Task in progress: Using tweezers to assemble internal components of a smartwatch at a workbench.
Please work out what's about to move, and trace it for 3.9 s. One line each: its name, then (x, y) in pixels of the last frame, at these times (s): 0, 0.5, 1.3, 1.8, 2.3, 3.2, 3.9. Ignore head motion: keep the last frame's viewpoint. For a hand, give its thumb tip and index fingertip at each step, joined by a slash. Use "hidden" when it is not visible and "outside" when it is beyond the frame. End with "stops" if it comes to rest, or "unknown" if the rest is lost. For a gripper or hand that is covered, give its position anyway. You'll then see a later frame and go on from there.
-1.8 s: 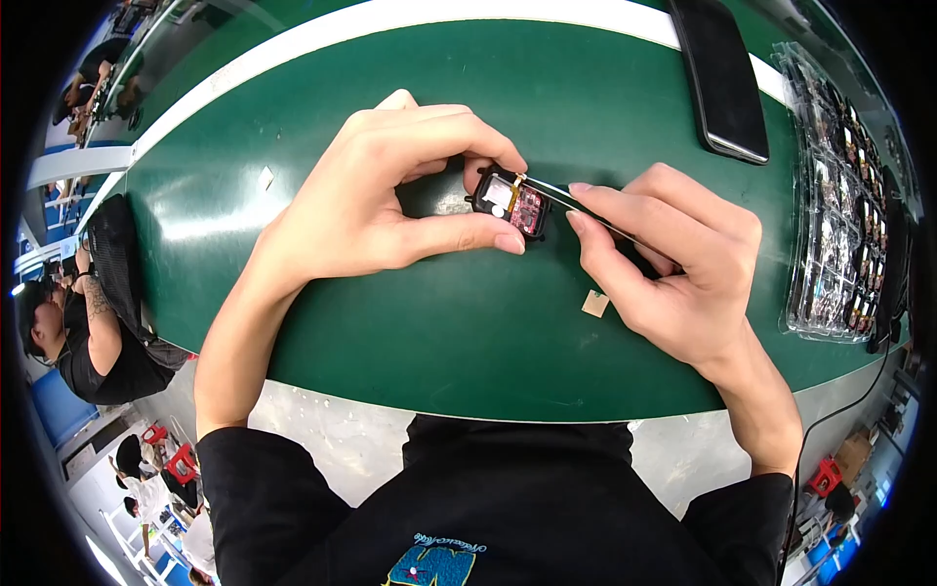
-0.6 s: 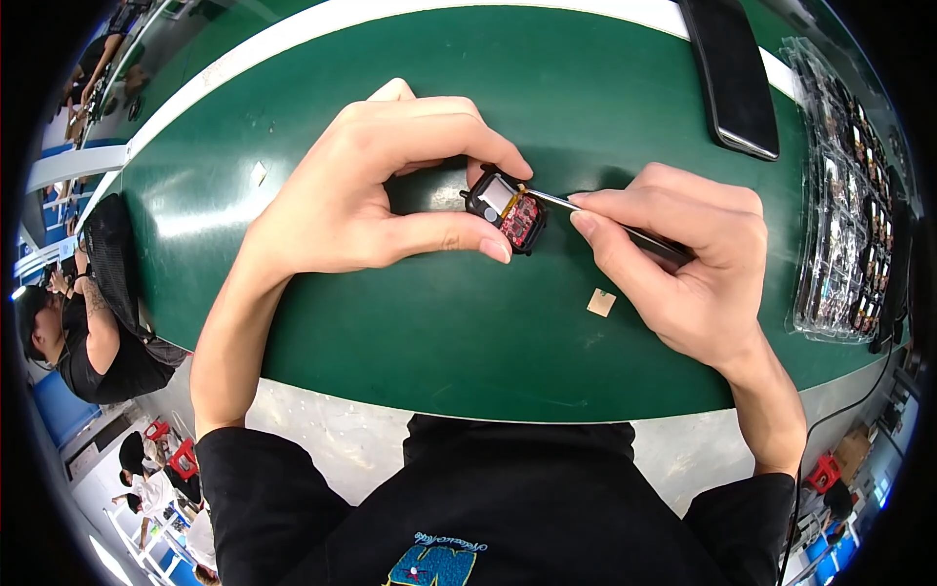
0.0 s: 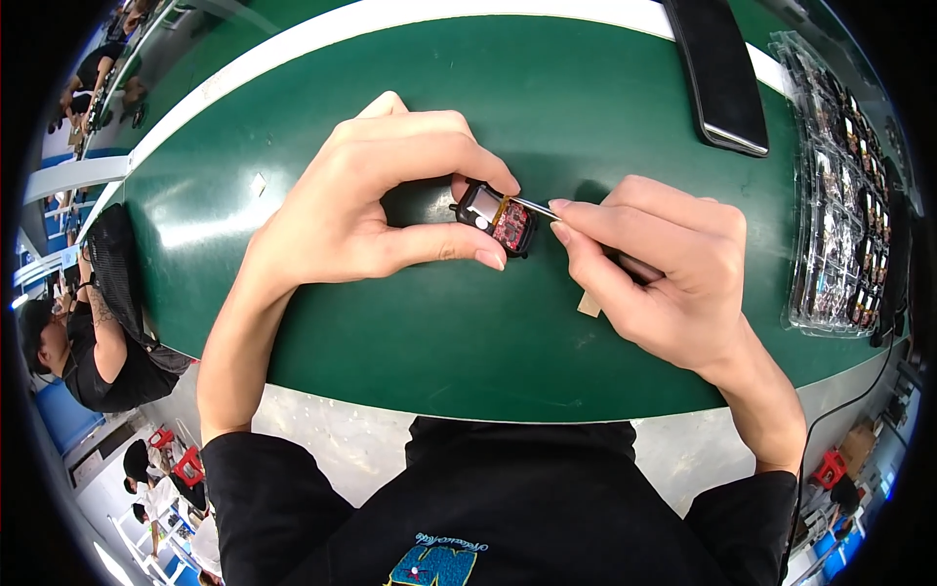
metal tweezers: (578, 229) (599, 182) (704, 210) (856, 197) (700, 152) (610, 193) (621, 186)
open black smartwatch case: (495, 218) (503, 217) (728, 277) (855, 198) (892, 235) hidden hidden
open black smartwatch case: hidden outside outside outside (539, 147) (527, 185) (529, 174)
left hand: (477, 272)/(494, 189) (485, 257)/(508, 182) (512, 9)/outside outside (518, 192)/(548, 84) (502, 233)/(532, 147) (497, 220)/(529, 135)
right hand: (575, 230)/(563, 211) (591, 197)/(588, 175) (656, 264)/(701, 200) (834, 185)/(850, 183) (692, 152)/(668, 129) (607, 198)/(602, 184) (615, 193)/(613, 177)

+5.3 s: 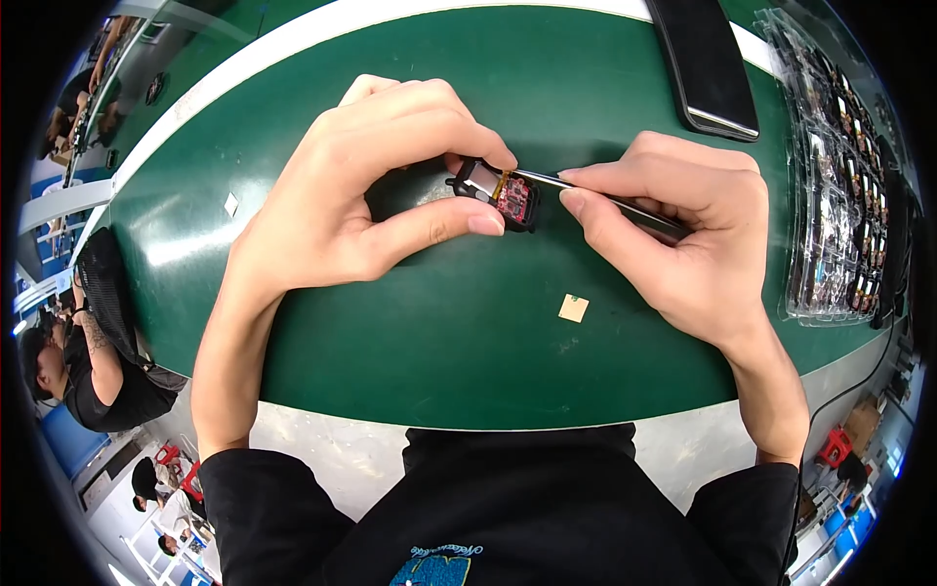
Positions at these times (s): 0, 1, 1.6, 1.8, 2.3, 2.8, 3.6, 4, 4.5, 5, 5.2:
metal tweezers: (597, 198) (570, 183) (851, 252) (859, 259) (837, 221) (604, 136) (587, 198) stops
open black smartwatch case: (496, 193) (529, 201) (835, 232) (848, 243) hidden hidden hidden hidden hidden hidden hidden
open black smartwatch case: (154, 88) (154, 88) (204, 51) (222, 40) (438, 114) (488, 160) (498, 200) (494, 191) (486, 191) stops
left hand: (479, 237)/(497, 162) (492, 240)/(533, 146) (208, 46)/(191, 35) (216, 38)/(216, 28) (433, 148)/(502, 86) (484, 216)/(516, 111) (477, 246)/(494, 156) (476, 242)/(482, 153) (463, 259)/(473, 155) (466, 262)/(470, 155) (460, 274)/(465, 160)
right hand: (584, 201)/(571, 179) (544, 234)/(548, 165) (820, 245)/(845, 222) (840, 247)/(858, 245) (810, 222)/(817, 177) (586, 146)/(565, 114) (578, 200)/(567, 181) (579, 202)/(572, 170) (572, 194)/(559, 168) (569, 195)/(557, 170) (569, 201)/(554, 178)

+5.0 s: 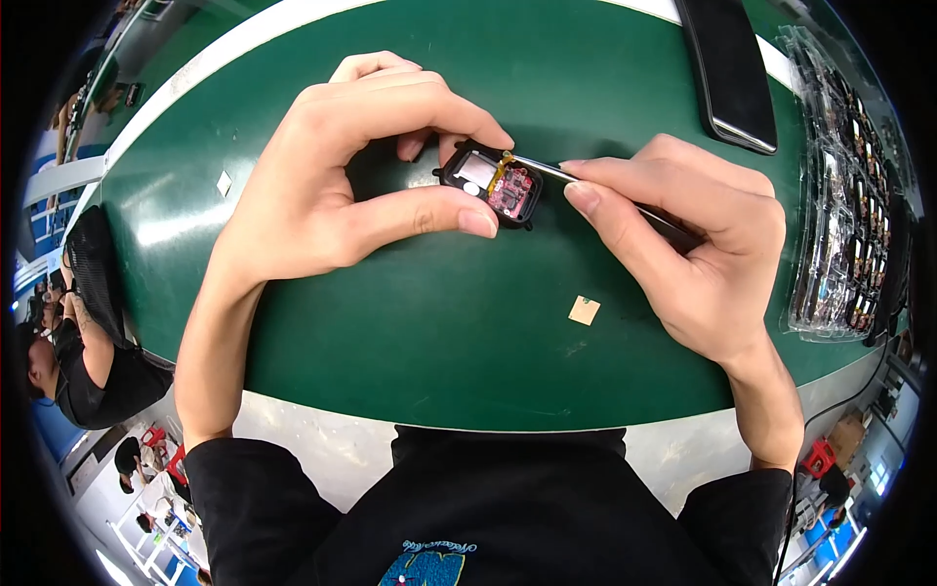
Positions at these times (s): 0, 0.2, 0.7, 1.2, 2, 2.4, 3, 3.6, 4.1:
metal tweezers: (600, 190) (600, 193) (597, 196) (597, 196) (598, 200) (597, 202) (593, 211) (585, 217) (608, 159)
left hand: (474, 257)/(483, 145) (467, 269)/(478, 150) (461, 264)/(478, 153) (462, 264)/(479, 151) (472, 252)/(491, 162) (472, 257)/(491, 163) (474, 260)/(488, 160) (466, 259)/(487, 164) (480, 234)/(504, 156)
right hand: (585, 194)/(575, 167) (584, 200)/(571, 176) (583, 203)/(568, 176) (586, 203)/(568, 178) (581, 205)/(571, 179) (580, 208)/(567, 184) (581, 212)/(566, 188) (579, 213)/(563, 195) (597, 174)/(593, 135)

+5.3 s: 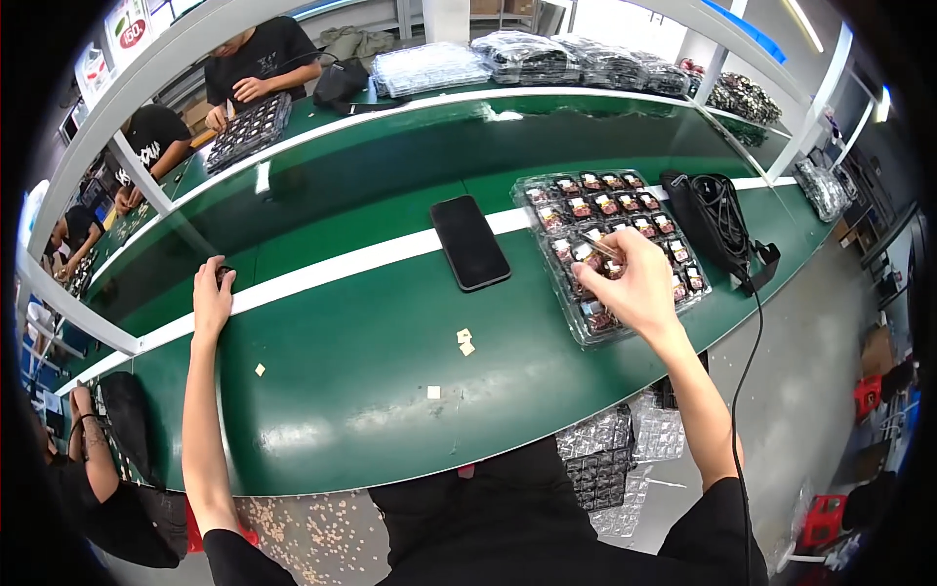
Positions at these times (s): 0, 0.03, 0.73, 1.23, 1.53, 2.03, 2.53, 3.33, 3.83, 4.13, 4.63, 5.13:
metal tweezers: (603, 248) (611, 247) (662, 285) (426, 298) (422, 319) (418, 329) (415, 336) stops
open black smartwatch case: (593, 259) (599, 255) (655, 294) hidden hidden hidden hidden hidden hidden hidden hidden hidden
open black smartwatch case: (224, 272) (230, 270) (368, 337) (360, 343) (370, 345) (359, 336) (365, 335) (365, 333) (362, 334) stops
left hand: (232, 272)/(225, 258) (240, 272)/(233, 256) (388, 360)/(392, 319) (390, 362)/(386, 323) (394, 364)/(390, 330) (379, 371)/(377, 329) (376, 372)/(376, 331) (372, 370)/(371, 327) (371, 372)/(371, 329) (369, 375)/(373, 335) stops
right hand: (577, 277)/(601, 259) (583, 269)/(609, 255) (628, 294)/(651, 284) (421, 304)/(415, 298) (413, 319)/(412, 315) (415, 333)/(408, 323) (415, 340)/(407, 332) (417, 337)/(406, 326) (412, 334)/(397, 322) (412, 337)/(402, 330) stops

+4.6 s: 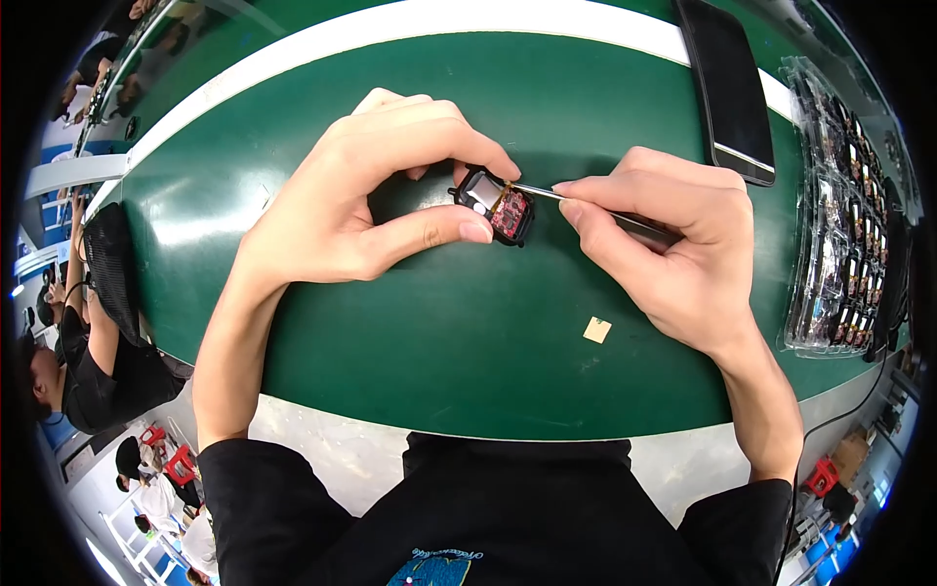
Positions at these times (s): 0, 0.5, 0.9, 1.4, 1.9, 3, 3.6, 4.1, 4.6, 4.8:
metal tweezers: (589, 207) (584, 203) (581, 199) (582, 206) (601, 152) (743, 284) (830, 98) (775, 59) (629, 133) (626, 130)
open black smartwatch case: (493, 205) (491, 196) (487, 191) (492, 196) (505, 187) (701, 258) (808, 80) (820, 90) (833, 102) (833, 102)
open black smartwatch case: hidden (130, 126) (130, 126) (130, 126) (130, 126) (130, 126) (224, 119) (496, 167) (520, 147) (515, 155)
left hand: (473, 247)/(496, 174) (469, 230)/(495, 176) (466, 216)/(488, 169) (472, 218)/(494, 175) (494, 231)/(518, 164) (216, 65)/(195, 55) (178, 87)/(167, 67) (496, 185)/(553, 122) (508, 190)/(527, 95) (506, 195)/(521, 106)
right hand: (583, 211)/(569, 193) (579, 208)/(571, 195) (576, 206)/(560, 185) (580, 211)/(565, 191) (596, 167)/(589, 145) (696, 302)/(738, 250) (805, 89)/(825, 103) (767, 61)/(754, 55) (615, 135)/(604, 107) (615, 130)/(601, 100)

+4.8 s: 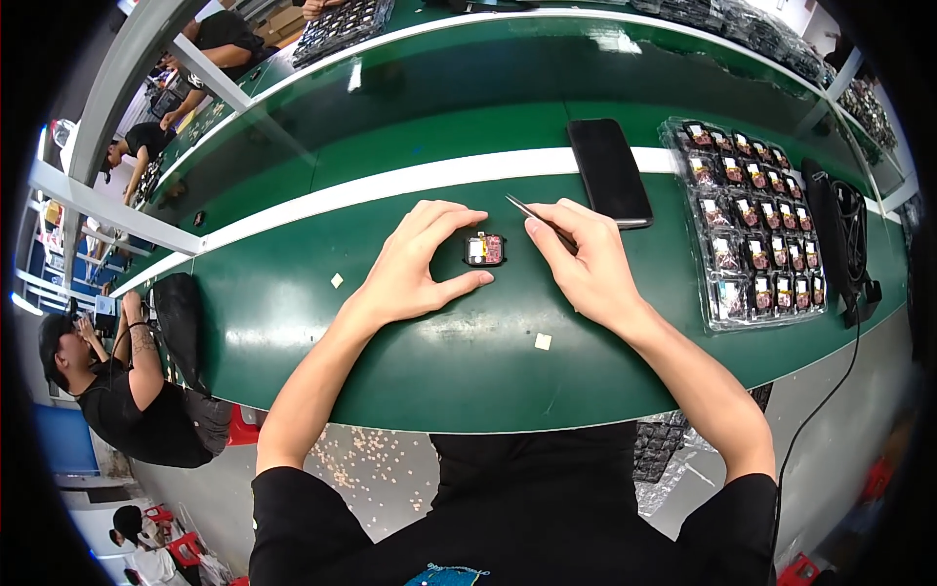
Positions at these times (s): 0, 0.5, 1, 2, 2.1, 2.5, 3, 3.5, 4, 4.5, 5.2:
metal tweezers: (542, 221) (541, 224) (534, 257) (534, 260) (534, 260) (534, 263) (530, 265) (528, 267) (530, 269) (539, 240) (517, 269)
open black smartwatch case: (485, 251) (488, 247) (488, 259) (489, 262) (489, 262) (483, 268) (483, 270) (479, 270) (482, 270) (484, 263) (503, 284)
left hand: (483, 276)/(484, 221) (482, 269)/(485, 232) (478, 278)/(486, 242) (476, 287)/(483, 245) (476, 287)/(483, 245) (465, 292)/(484, 249) (469, 294)/(487, 252) (464, 291)/(481, 257) (472, 287)/(484, 256) (476, 292)/(487, 247) (482, 314)/(503, 253)
right hand: (533, 223)/(526, 208) (532, 228)/(524, 215) (529, 259)/(523, 251) (529, 265)/(519, 247) (528, 264)/(518, 248) (528, 266)/(521, 255) (528, 268)/(521, 260) (524, 268)/(517, 262) (526, 270)/(520, 265) (531, 245)/(529, 235) (505, 306)/(517, 262)

